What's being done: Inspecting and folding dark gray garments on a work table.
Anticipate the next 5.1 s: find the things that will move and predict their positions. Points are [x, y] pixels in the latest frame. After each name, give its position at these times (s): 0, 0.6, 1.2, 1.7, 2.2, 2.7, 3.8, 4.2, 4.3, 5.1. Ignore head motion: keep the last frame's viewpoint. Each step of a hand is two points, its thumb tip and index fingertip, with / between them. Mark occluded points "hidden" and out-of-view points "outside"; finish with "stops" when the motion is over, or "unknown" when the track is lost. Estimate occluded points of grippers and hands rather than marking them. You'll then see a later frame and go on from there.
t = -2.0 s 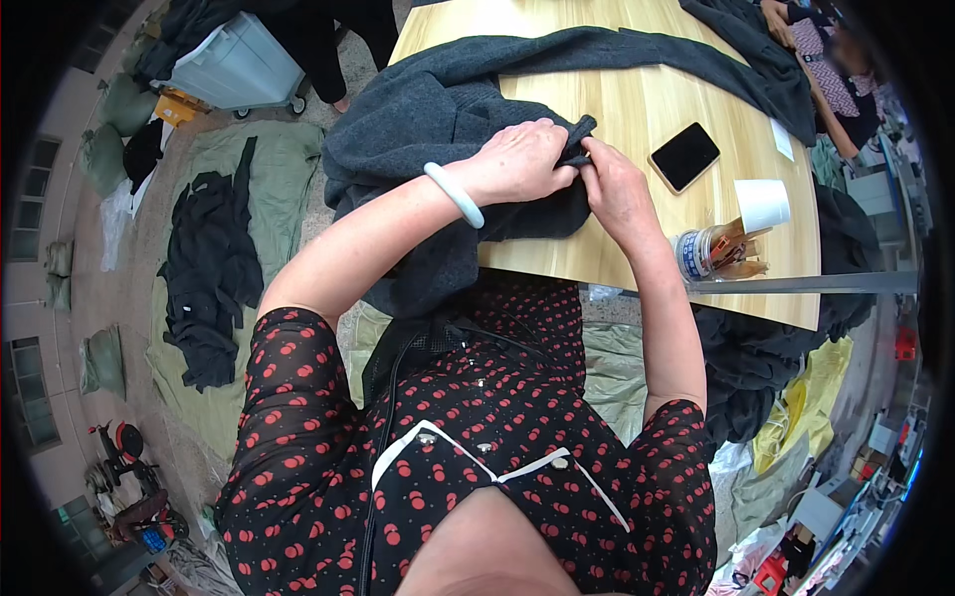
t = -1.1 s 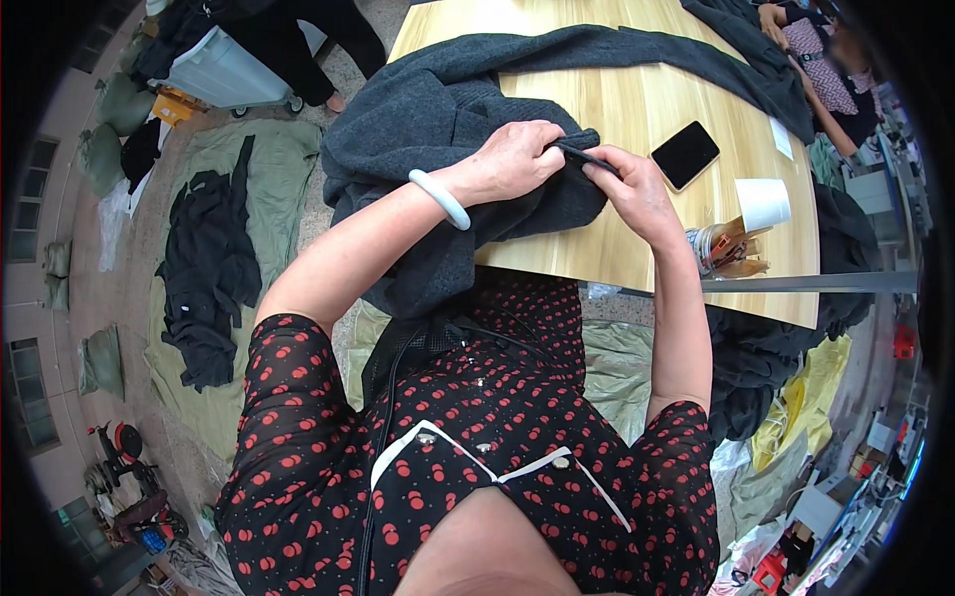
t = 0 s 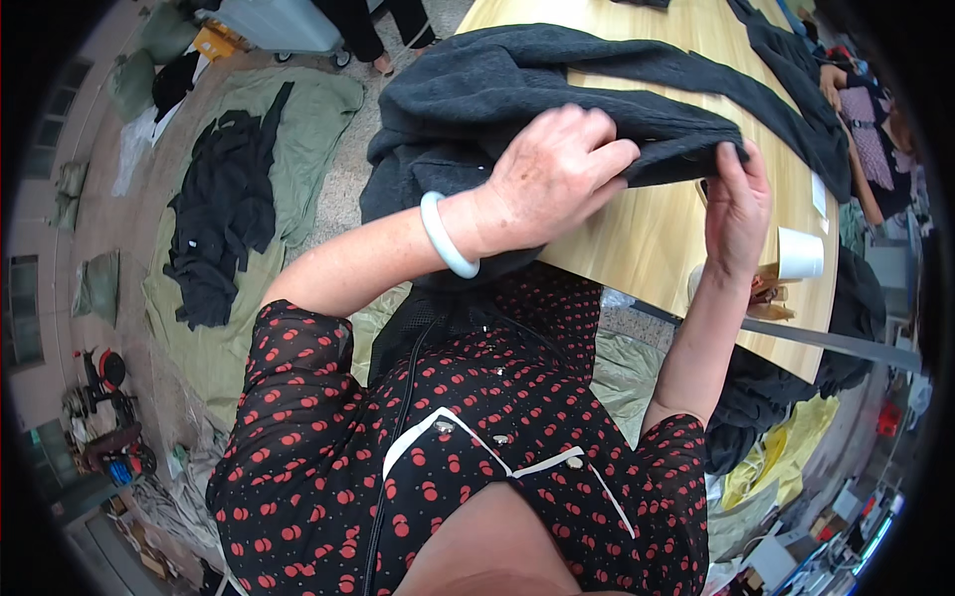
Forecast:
dark gray buttoned cardigan: [477, 127] [497, 118] [513, 135] [526, 135] [535, 75] [518, 147] [529, 186] [529, 183] [526, 182] [530, 194]
left hand: [614, 184]/[621, 157] [382, 80]/[388, 74] [463, 95]/[467, 74] [469, 107]/[468, 96] outside [421, 107]/[420, 100] [594, 163]/[585, 147] stops
right hand: [731, 150]/[729, 131] [793, 147]/[787, 130] [766, 155]/[762, 147] [763, 162]/[761, 156] [849, 168]/[844, 154] [682, 155]/[693, 149] [609, 176]/[609, 168] [603, 180]/[605, 173] [603, 181]/[605, 174] [611, 169]/[618, 163]

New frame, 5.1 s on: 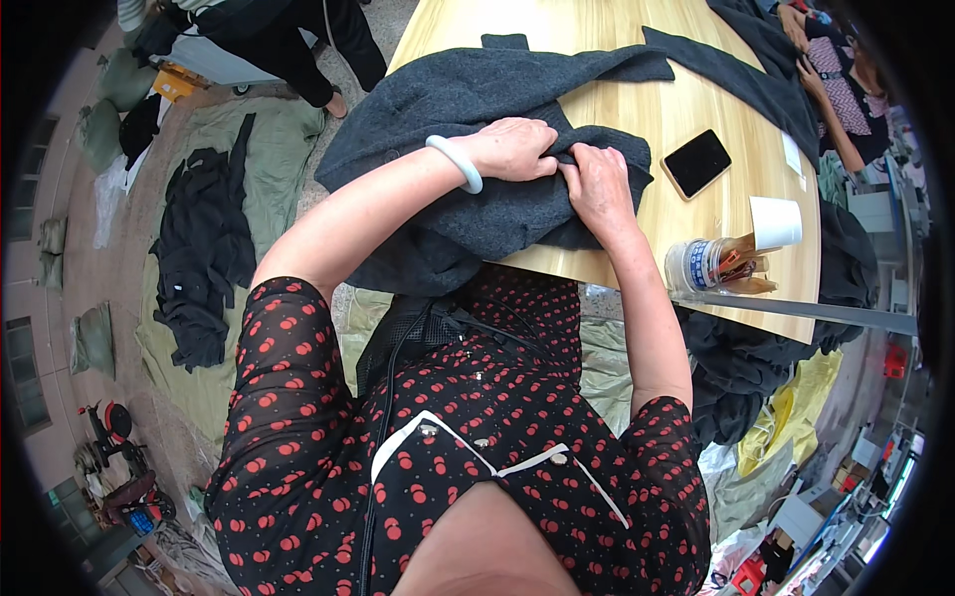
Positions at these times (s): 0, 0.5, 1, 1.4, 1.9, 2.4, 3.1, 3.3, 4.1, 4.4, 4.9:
dark gray buttoned cardigan: [489, 201] [489, 207] [488, 192] [463, 176] [448, 185] [446, 189] [455, 210] [455, 209] [448, 198] [434, 190] [406, 211]
left hand: [550, 164]/[535, 151] [549, 153]/[538, 144] [564, 146]/[547, 142] [475, 130]/[463, 140] [472, 156]/[461, 157] [481, 137]/[473, 147] [470, 163]/[454, 153] [463, 160]/[453, 155] [483, 140]/[469, 140] [382, 161]/[378, 167] [387, 178]/[371, 172]
right hand: [568, 164]/[575, 156] [577, 164]/[578, 152] [590, 144]/[587, 139] [533, 150]/[535, 137] [488, 170]/[491, 161] [491, 159]/[492, 146] [490, 161]/[497, 151] [491, 164]/[497, 152] [510, 145]/[511, 132] [484, 139]/[485, 127] [396, 196]/[400, 186]

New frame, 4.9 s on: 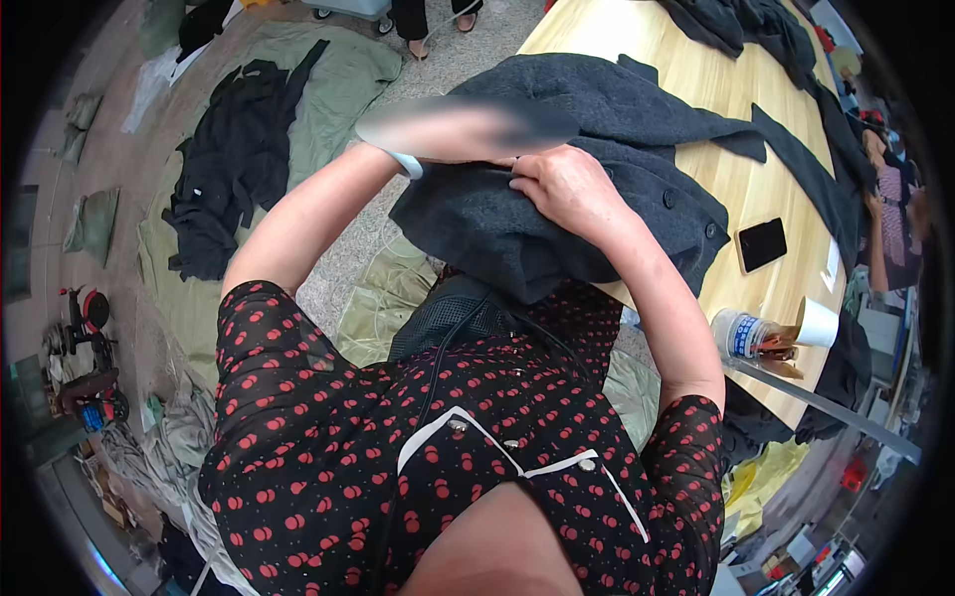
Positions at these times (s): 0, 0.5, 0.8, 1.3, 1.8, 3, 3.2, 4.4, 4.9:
dark gray buttoned cardigan: [522, 201] [515, 197] [535, 201] [587, 149] [556, 190] [84, 135] [74, 133] hidden hidden
left hand: [514, 161]/[493, 147] [527, 153]/[525, 155] [531, 173]/[511, 166] [507, 171]/[512, 163] [515, 169]/[525, 166] unknown
right hand: [522, 184]/[527, 175] [539, 169]/[536, 157] [552, 168]/[546, 153] [536, 177]/[539, 169] [551, 172]/[549, 160] [633, 110]/[634, 104] [655, 108]/[661, 104] unknown

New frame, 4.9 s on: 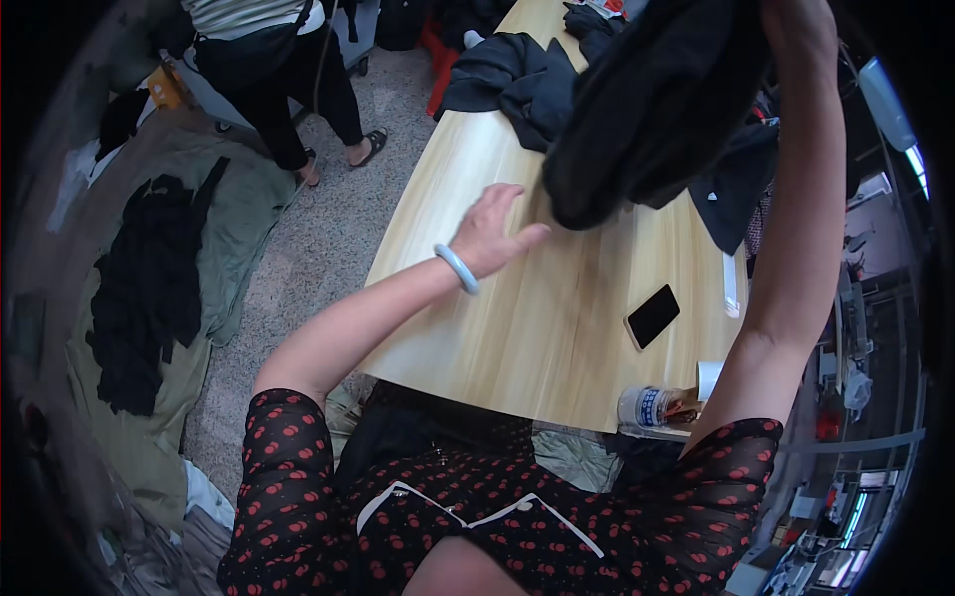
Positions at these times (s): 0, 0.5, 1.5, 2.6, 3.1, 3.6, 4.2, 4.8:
dark gray buttoned cardigan: [654, 84] [738, 148] [666, 501] [687, 408] [633, 358] [499, 334] [485, 302] [582, 395]
left hand: [535, 232]/[513, 184] [622, 300]/[616, 268] [570, 245]/[582, 228] unknown

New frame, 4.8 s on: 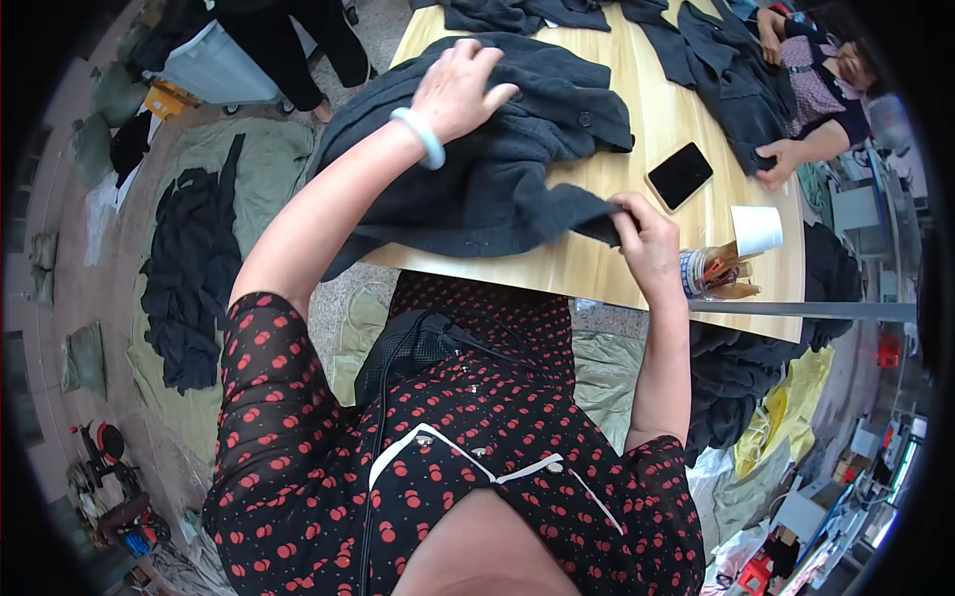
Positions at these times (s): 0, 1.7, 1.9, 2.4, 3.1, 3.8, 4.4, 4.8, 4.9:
dark gray buttoned cardigan: [485, 156] [490, 154] [445, 151] [438, 152] [440, 156] [445, 161] [443, 164] [452, 155] [457, 153]
left hand: [511, 88]/[496, 56] [570, 58]/[575, 49] [507, 178]/[502, 161] [532, 175]/[518, 153] [552, 161]/[549, 169] [549, 185]/[537, 178] [555, 197]/[545, 187] [510, 212]/[500, 176] [490, 214]/[479, 183]
right hand: [621, 212]/[617, 200] [697, 131]/[701, 108] [588, 240]/[584, 233] [590, 229]/[584, 220] [575, 181]/[573, 155] [573, 186]/[574, 164] [588, 196]/[583, 177] [636, 169]/[625, 140] [655, 168]/[645, 134]

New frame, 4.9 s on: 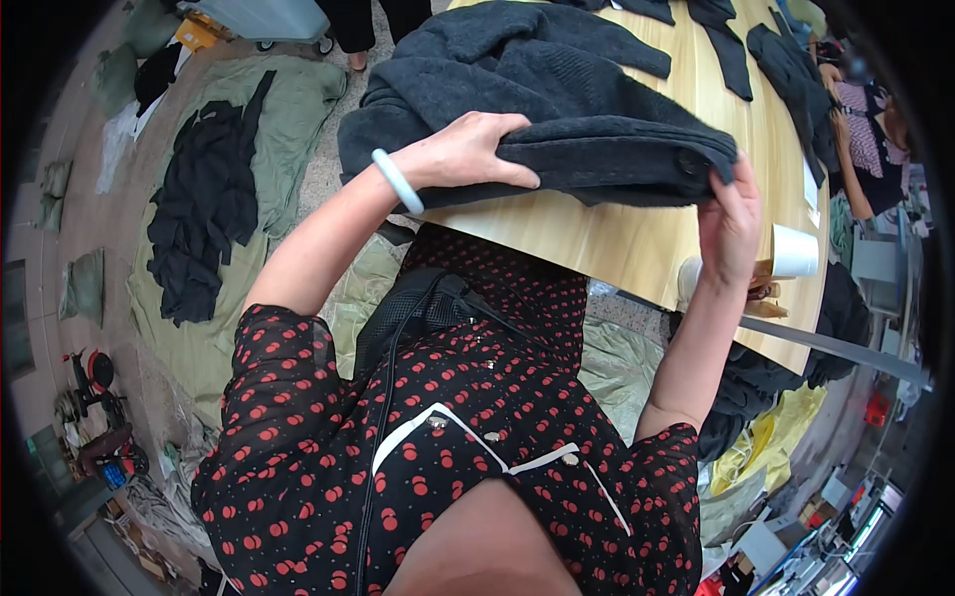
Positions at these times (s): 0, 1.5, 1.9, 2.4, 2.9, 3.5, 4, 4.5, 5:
dark gray buttoned cardigan: [515, 107] [490, 132] [493, 91] [496, 97] [488, 97] [492, 100] [494, 112] [526, 116] [525, 115]
left hand: [539, 178]/[530, 144] [365, 223]/[368, 219] [576, 112]/[561, 97] [589, 138]/[568, 127] [587, 130]/[573, 111] [592, 142]/[572, 135] [576, 143]/[570, 137] [580, 149]/[564, 141] [578, 162]/[568, 147]
right hand: [717, 168]/[711, 133] [675, 157]/[693, 143] [597, 161]/[600, 137] [602, 153]/[599, 143] [602, 166]/[598, 156] [607, 150]/[607, 131] [607, 154]/[602, 137] [593, 283]/[597, 277] [584, 282]/[568, 286]

